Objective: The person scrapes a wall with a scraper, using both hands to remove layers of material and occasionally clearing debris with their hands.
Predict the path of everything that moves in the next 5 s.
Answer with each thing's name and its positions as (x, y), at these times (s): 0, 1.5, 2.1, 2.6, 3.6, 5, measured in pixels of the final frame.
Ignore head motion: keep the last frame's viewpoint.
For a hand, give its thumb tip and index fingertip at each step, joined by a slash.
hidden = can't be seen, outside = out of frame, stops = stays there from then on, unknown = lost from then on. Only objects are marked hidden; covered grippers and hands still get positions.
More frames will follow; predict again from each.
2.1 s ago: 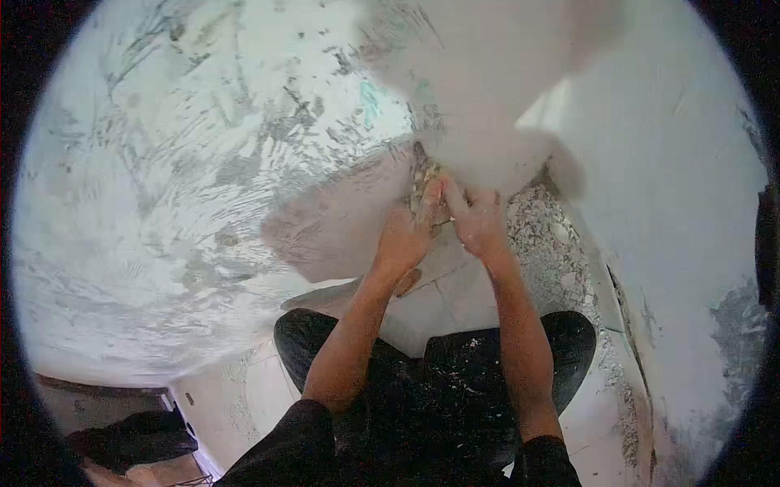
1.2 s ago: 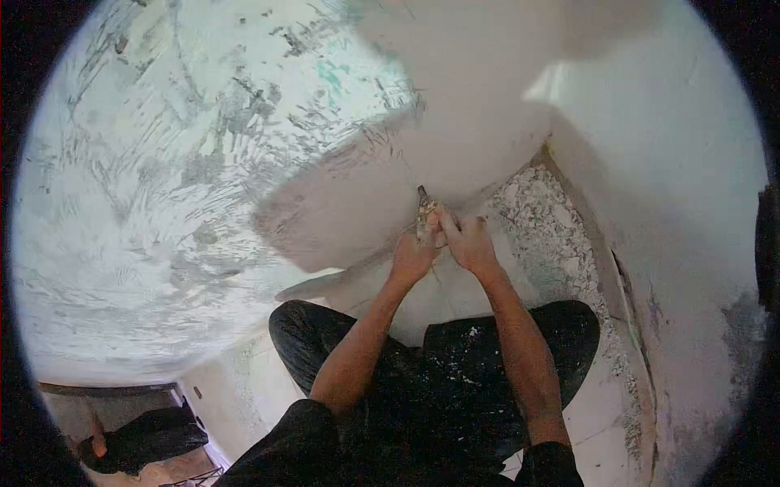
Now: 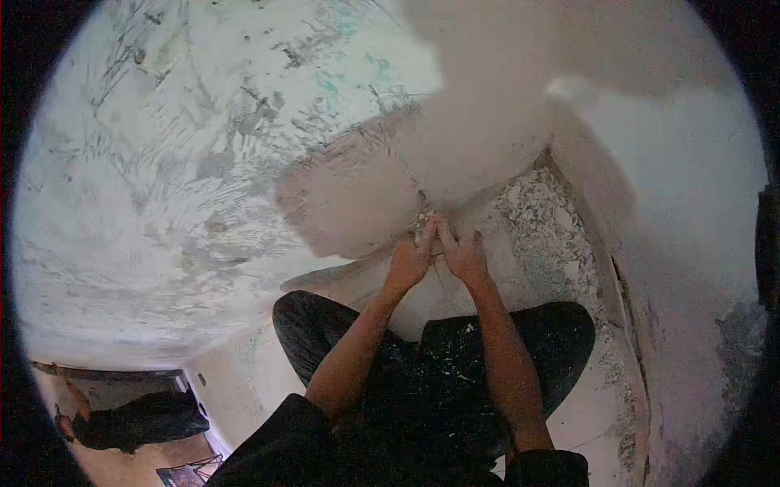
plaster-caked yellow-handled scraper: (429, 219) (415, 208) (424, 201) (417, 198) (418, 192) (418, 190)
left hand: (426, 248)/(427, 215) (413, 243)/(410, 210) (425, 231)/(419, 214) (413, 233)/(417, 200) (416, 199)/(418, 212) (419, 205)/(409, 195)
right hand: (444, 239)/(441, 216) (423, 220)/(430, 210) (433, 216)/(434, 201) (427, 207)/(432, 214) (433, 211)/(429, 200) (438, 210)/(426, 188)

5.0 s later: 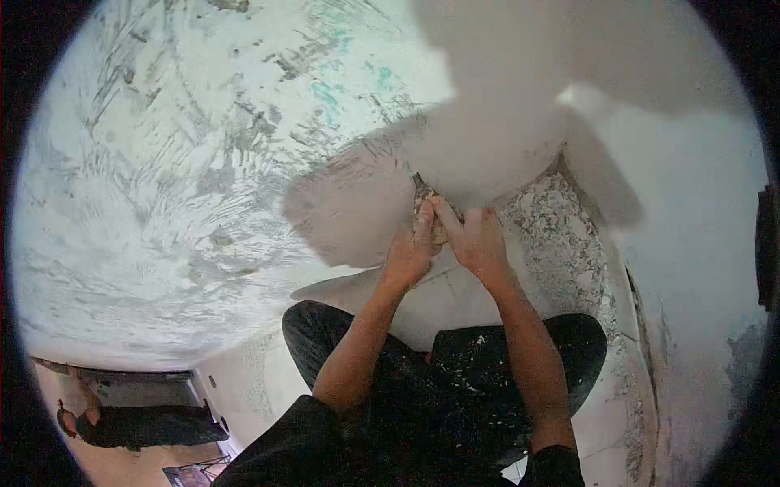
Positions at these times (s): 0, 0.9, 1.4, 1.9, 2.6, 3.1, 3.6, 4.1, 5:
plaster-caked yellow-handled scraper: (428, 200) (424, 164) (452, 225) (452, 221) (446, 220) (443, 220) (442, 220) (444, 216) (435, 201)
left hand: (429, 216)/(419, 204) (427, 203)/(407, 166) (464, 277)/(447, 232) (457, 233)/(456, 250) (448, 230)/(448, 231) (448, 248)/(442, 217) (450, 244)/(442, 222) (461, 249)/(444, 216) (449, 213)/(440, 216)
right hand: (449, 220)/(436, 197) (446, 181)/(435, 151) (466, 245)/(466, 230) (476, 242)/(457, 221) (465, 239)/(449, 220) (457, 237)/(447, 216) (451, 232)/(456, 232) (456, 232)/(470, 228) (444, 217)/(456, 208)

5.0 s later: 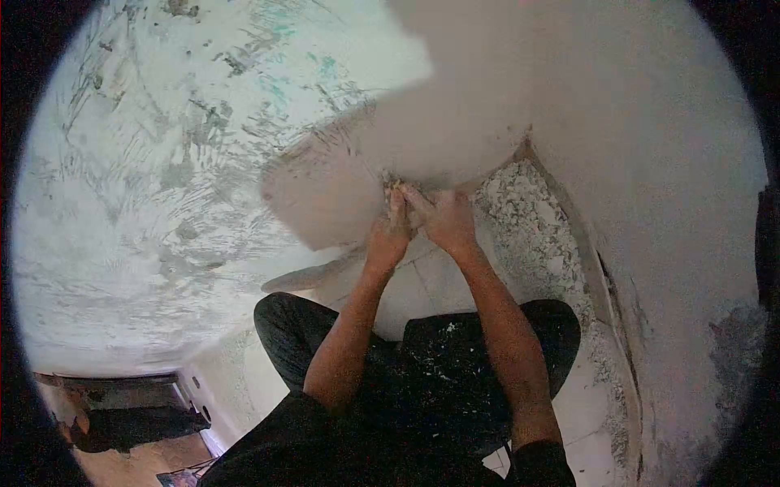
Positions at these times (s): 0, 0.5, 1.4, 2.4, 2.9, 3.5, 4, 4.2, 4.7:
plaster-caked yellow-handled scraper: (395, 189) (403, 209) (402, 200) (395, 184) (392, 185) (401, 193) (395, 188) (394, 184) (381, 170)
left hand: (408, 200)/(402, 204) (412, 217)/(411, 223) (411, 220)/(403, 193) (410, 217)/(387, 188) (394, 191)/(393, 208) (420, 220)/(399, 196) (395, 192)/(404, 223) (397, 190)/(397, 204) (377, 177)/(384, 195)
right hand: (403, 204)/(417, 195) (424, 225)/(416, 208) (400, 213)/(426, 218) (413, 192)/(422, 200) (409, 194)/(403, 181) (418, 209)/(416, 191) (403, 196)/(418, 206) (409, 195)/(413, 191) (405, 186)/(389, 161)

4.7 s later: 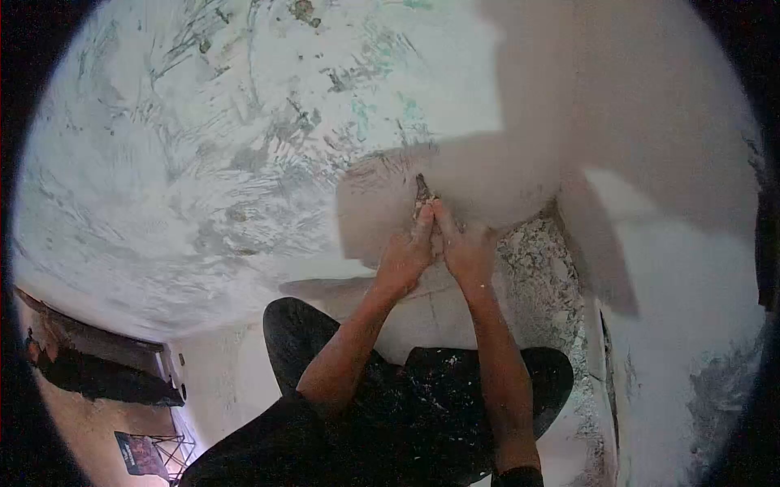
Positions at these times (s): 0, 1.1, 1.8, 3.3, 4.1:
plaster-caked yellow-handled scraper: (427, 205) (443, 238) (442, 232) (434, 218) (444, 232)
left hand: (424, 209)/(422, 227) (449, 265)/(442, 248) (443, 238)/(441, 251) (438, 228)/(437, 235) (448, 240)/(443, 250)
right hand: (445, 223)/(437, 198) (452, 244)/(460, 258) (455, 245)/(451, 229) (446, 229)/(447, 215) (460, 235)/(460, 221)

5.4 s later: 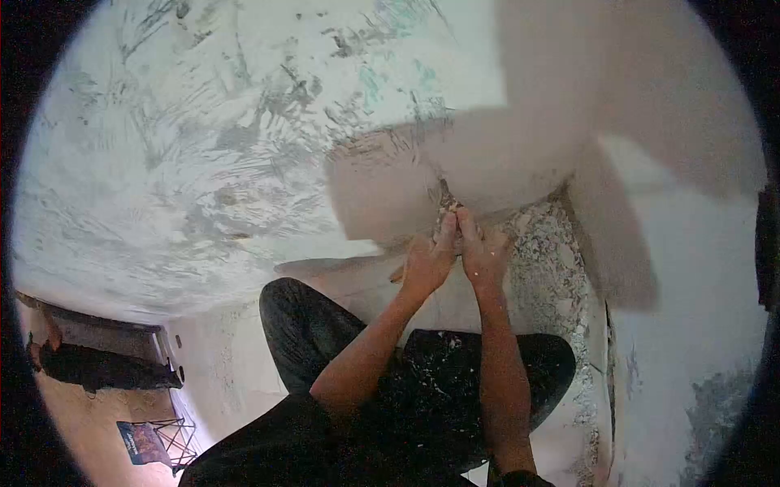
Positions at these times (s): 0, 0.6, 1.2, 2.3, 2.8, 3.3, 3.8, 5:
plaster-caked yellow-handled scraper: (451, 208) (446, 156) (456, 196) (459, 202) (458, 200) (457, 198) (439, 183) (455, 201)
left hand: (448, 215)/(447, 236) (449, 189)/(437, 158) (458, 210)/(452, 204) (466, 236)/(451, 219) (464, 228)/(453, 209) (459, 214)/(449, 218) (449, 198)/(447, 201) (456, 215)/(452, 223)
right hand: (456, 218)/(469, 224) (455, 184)/(457, 163) (472, 211)/(472, 195) (472, 216)/(476, 213) (467, 213)/(470, 207) (468, 205)/(466, 206) (458, 192)/(463, 195) (470, 205)/(466, 206)

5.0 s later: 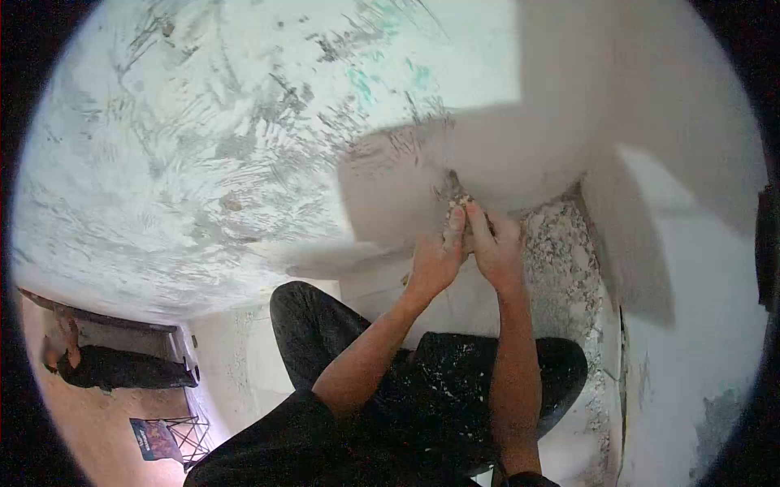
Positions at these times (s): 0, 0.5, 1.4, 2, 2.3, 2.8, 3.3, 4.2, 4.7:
plaster-caked yellow-handled scraper: (462, 203) (457, 194) (455, 184) (446, 181) (456, 179) (453, 175) (445, 172) (466, 214) (498, 287)
left hand: (463, 217)/(460, 225) (454, 200)/(454, 210) (461, 210)/(454, 193) (445, 209)/(443, 174) (454, 187)/(446, 193) (452, 181)/(450, 196) (446, 178)/(443, 180) (463, 242)/(456, 243) (470, 244)/(475, 206)
right hand: (477, 207)/(474, 208) (467, 200)/(471, 201) (470, 185)/(476, 200) (458, 181)/(460, 190) (468, 180)/(474, 195) (473, 176)/(479, 193) (459, 172)/(464, 187) (472, 218)/(471, 222) (504, 273)/(504, 277)

